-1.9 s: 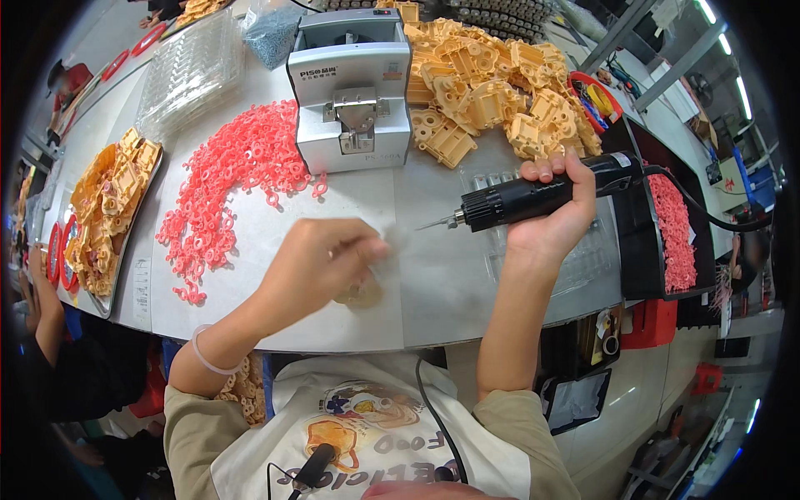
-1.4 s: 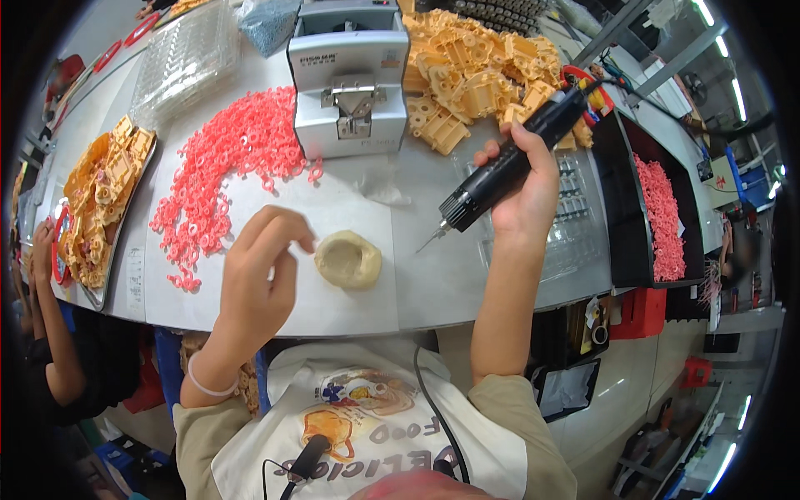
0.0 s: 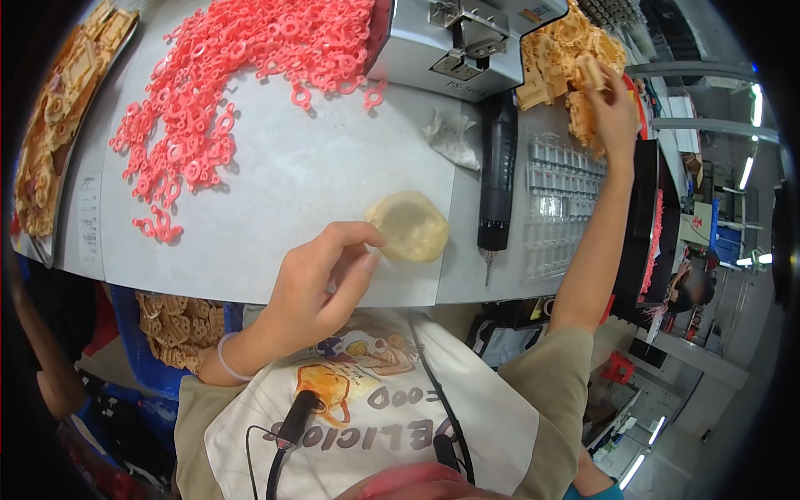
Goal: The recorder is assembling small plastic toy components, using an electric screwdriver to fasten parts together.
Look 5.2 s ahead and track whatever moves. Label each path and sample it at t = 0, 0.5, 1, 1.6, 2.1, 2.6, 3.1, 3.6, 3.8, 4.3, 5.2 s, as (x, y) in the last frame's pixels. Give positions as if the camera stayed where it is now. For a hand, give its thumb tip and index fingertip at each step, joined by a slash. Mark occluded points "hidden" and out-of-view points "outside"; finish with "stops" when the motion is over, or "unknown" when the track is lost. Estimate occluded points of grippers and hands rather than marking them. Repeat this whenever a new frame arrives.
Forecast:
tan plastic toy housing: (591, 77) (440, 225) (394, 228) (413, 244) (421, 229) (416, 196) (401, 225) (387, 254) (378, 259) (377, 247) (390, 253)
left hand: (366, 259)/(374, 239) (365, 267)/(358, 188) (397, 289)/(405, 196) (417, 297)/(423, 202) (430, 280)/(417, 200) (424, 254)/(411, 178) (408, 269)/(408, 209) (402, 296)/(406, 204) (400, 309)/(397, 203) (398, 308)/(397, 198) (405, 290)/(415, 157)
right hand: (586, 85)/(596, 65) (459, 286)/(475, 266) (407, 285)/(417, 263) (440, 248)/(445, 166) (440, 235)/(431, 159) (427, 208)/(416, 149) (424, 226)/(417, 157) (424, 243)/(419, 169) (426, 250)/(433, 186) (563, 211)/(574, 198) (421, 226)/(423, 209)

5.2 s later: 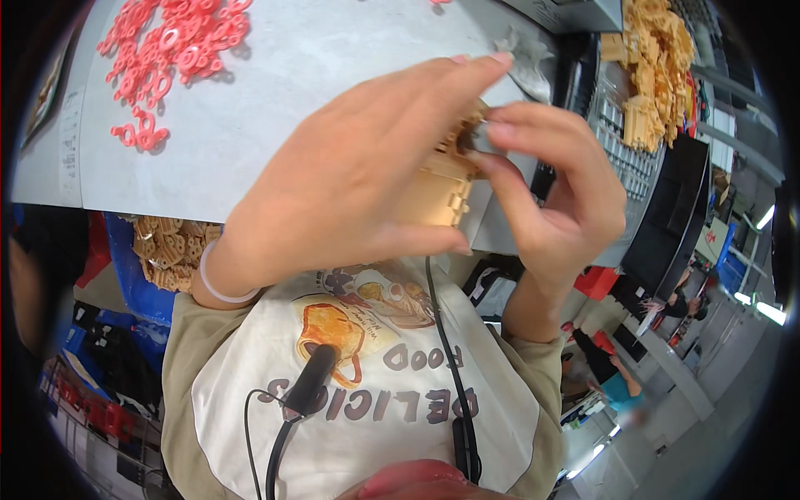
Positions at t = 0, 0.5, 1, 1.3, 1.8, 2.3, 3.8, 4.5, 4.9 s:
tan plastic toy housing: (440, 181) (452, 201) (456, 213) (457, 209) (463, 200) (473, 165) (455, 177) (452, 181) (450, 187)
small metal motor: (481, 131) (507, 154) (519, 160) hidden hidden hidden hidden hidden hidden
pink plastic ring link: hidden hidden hidden hidden hidden outside hidden (479, 139) (477, 147)
left hand: (446, 230)/(498, 65) (455, 206)/(503, 83) (463, 203)/(503, 99) (459, 210)/(499, 98) (463, 225)/(493, 106) (468, 220)/(492, 102) (467, 214)/(494, 82) (460, 226)/(494, 93) (467, 223)/(501, 94)
right hand: (481, 154)/(496, 132) (497, 170)/(506, 158) (498, 174)/(509, 163) (546, 149)/(555, 126) outside outside (495, 147)/(480, 123) (481, 157)/(486, 138) (484, 159)/(487, 133)

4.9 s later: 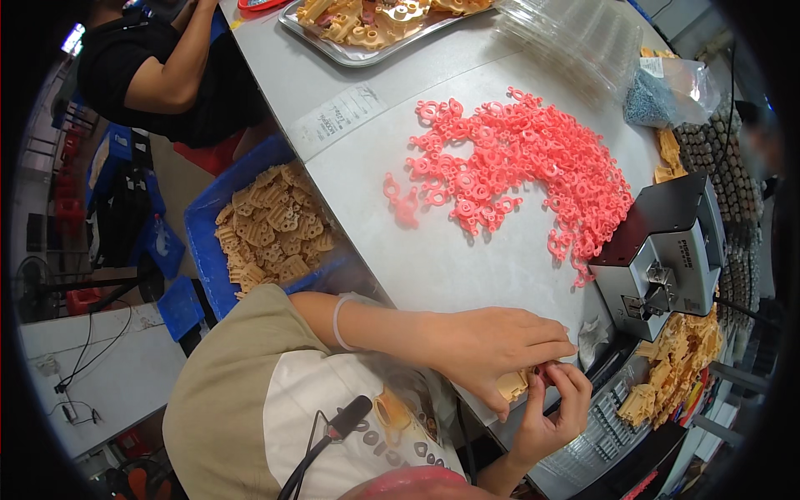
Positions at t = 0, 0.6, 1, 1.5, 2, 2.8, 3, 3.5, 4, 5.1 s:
black electric screwdriver: (605, 365) (605, 365) (605, 365) (601, 367) (623, 394) (623, 452) (629, 445) (714, 358) (714, 343) (719, 336)
tan plastic toy housing: (514, 382) (516, 382) (524, 377) (512, 388) (507, 386) (513, 388) (510, 393) (510, 400) hidden hidden
left hand: (506, 406)/(571, 352) (498, 407)/(566, 356) (511, 410)/(567, 354) (544, 384)/(546, 372) (541, 383)/(543, 375) (543, 384)/(546, 378) (539, 390)/(544, 382) (528, 380)/(543, 373) (518, 384)/(547, 376) (515, 386)/(548, 375)
right hand: (536, 380)/(550, 367) (535, 375)/(550, 387) (545, 370)/(567, 368) (571, 379)/(615, 373) (594, 409)/(645, 400) (644, 454)/(665, 410) (661, 447)/(676, 399) (752, 361)/(754, 345) (750, 342)/(749, 330) (756, 366)/(752, 360)

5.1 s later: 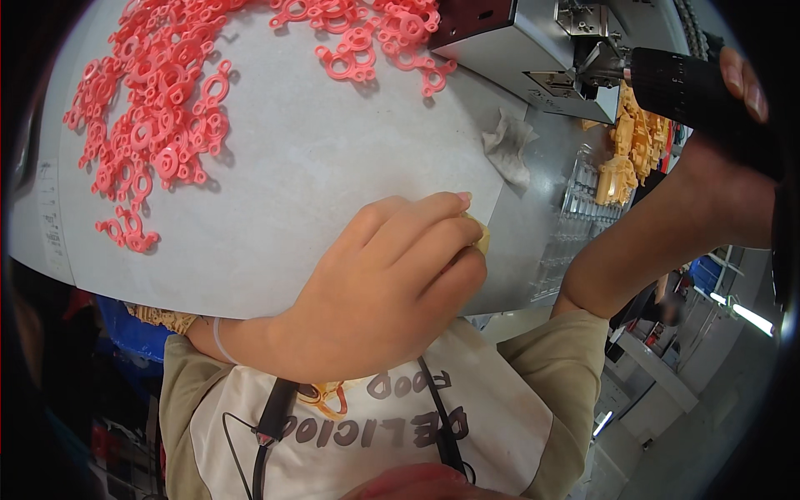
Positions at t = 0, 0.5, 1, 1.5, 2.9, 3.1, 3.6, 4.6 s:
black electric screwdriver: (706, 100) (700, 88) (687, 83) (624, 325) (638, 292) (627, 308) (626, 329) (580, 377)
left hand: (438, 282)/(470, 256) (444, 274)/(469, 258) (451, 268)/(460, 255) (444, 262)/(455, 249) (444, 266)/(463, 254) (443, 266)/(461, 256) (453, 262)/(465, 263) (447, 287)/(465, 274)

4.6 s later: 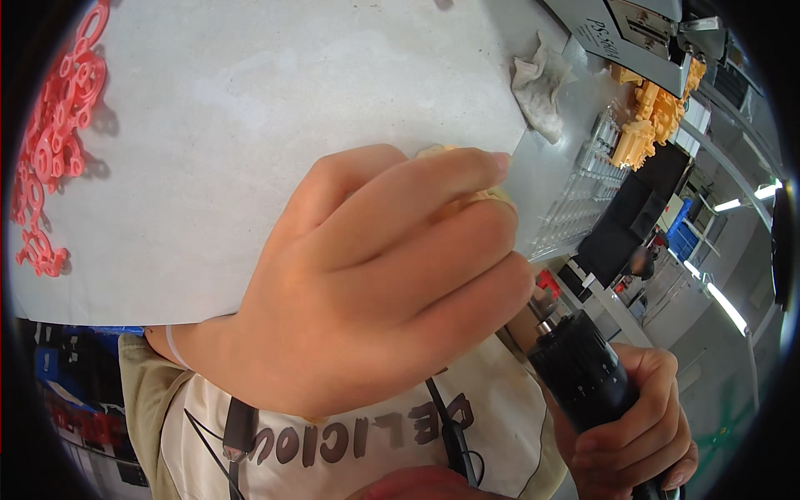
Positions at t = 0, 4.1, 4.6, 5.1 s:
black electric screwdriver: (600, 397) hidden hidden (687, 146)
left hand: (450, 269)/(481, 262) (464, 268)/(484, 249) (452, 266)/(469, 249) (497, 225)/(502, 204)

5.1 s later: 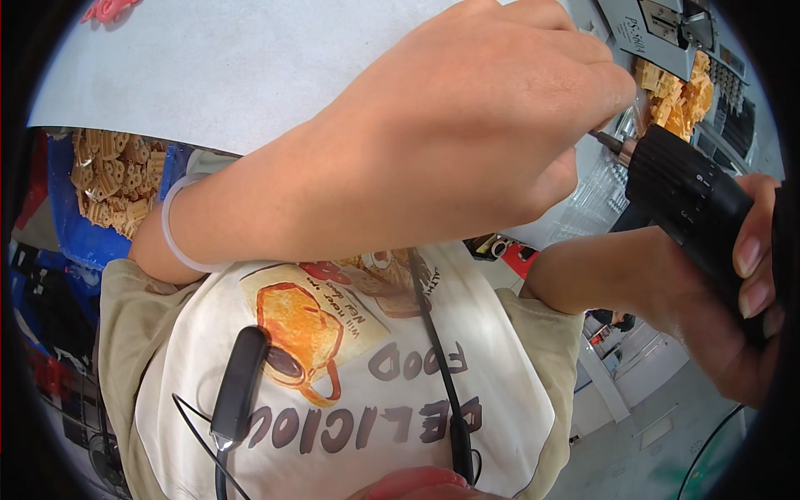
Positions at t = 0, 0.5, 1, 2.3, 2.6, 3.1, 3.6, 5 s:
black electric screwdriver: (704, 222) (686, 273) (666, 377) (589, 142) stops
tan plastic toy housing: hidden hidden hidden hidden (680, 181) (622, 192) (482, 121) (436, 151)
left hand: (534, 132)/(544, 110) (513, 134)/(527, 117) (439, 173)/(489, 134) outside outside (447, 33)/outside (396, 186)/(494, 141) (405, 223)/(519, 118)

